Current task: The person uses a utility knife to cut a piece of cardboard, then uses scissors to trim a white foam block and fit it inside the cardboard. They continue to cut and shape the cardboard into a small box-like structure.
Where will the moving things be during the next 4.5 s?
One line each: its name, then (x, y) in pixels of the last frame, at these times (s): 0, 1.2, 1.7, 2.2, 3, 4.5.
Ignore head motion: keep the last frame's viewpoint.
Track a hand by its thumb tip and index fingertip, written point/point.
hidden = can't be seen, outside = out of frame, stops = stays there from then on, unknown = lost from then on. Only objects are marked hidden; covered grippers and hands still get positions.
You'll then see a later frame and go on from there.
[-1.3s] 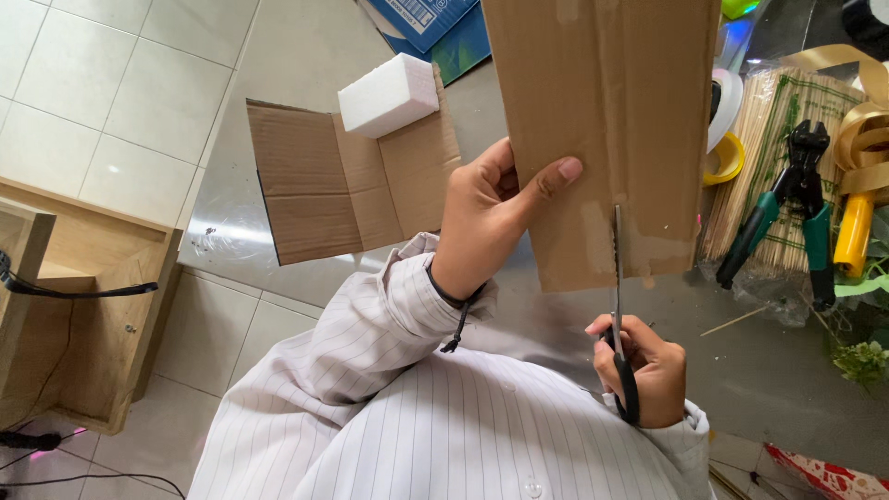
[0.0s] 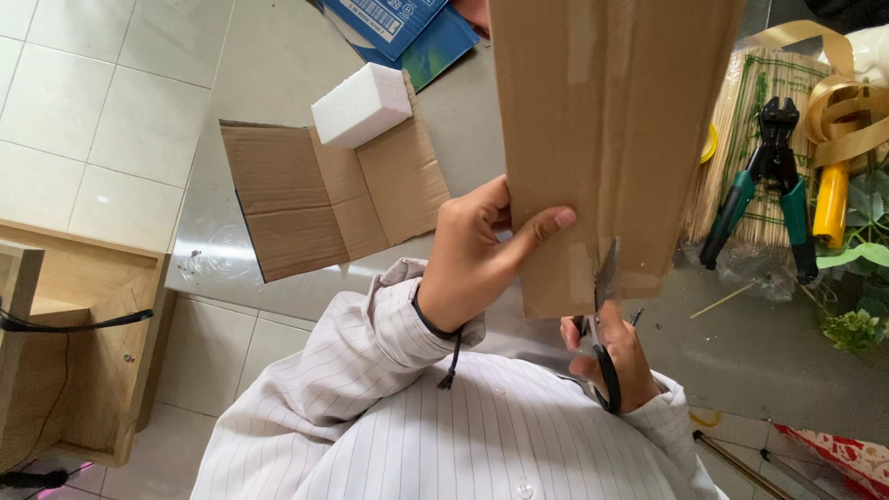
long brown cardboard piece: (604, 139) (617, 157) (613, 166) (565, 150) (526, 145) (558, 129)
black-handled scissors: (600, 331) (603, 321) (595, 313) (575, 303) (587, 304) (583, 290)
left hand: (567, 222)/(544, 224) (574, 234)/(549, 234) (570, 240)/(546, 237) (550, 204)/(538, 194) (507, 178)/(500, 162) (483, 147)/(489, 122)
right hand: (580, 369)/(587, 343) (564, 356)/(586, 355) (555, 347)/(577, 372) (546, 336)/(555, 330) (599, 336)/(604, 297) (594, 318)/(620, 295)

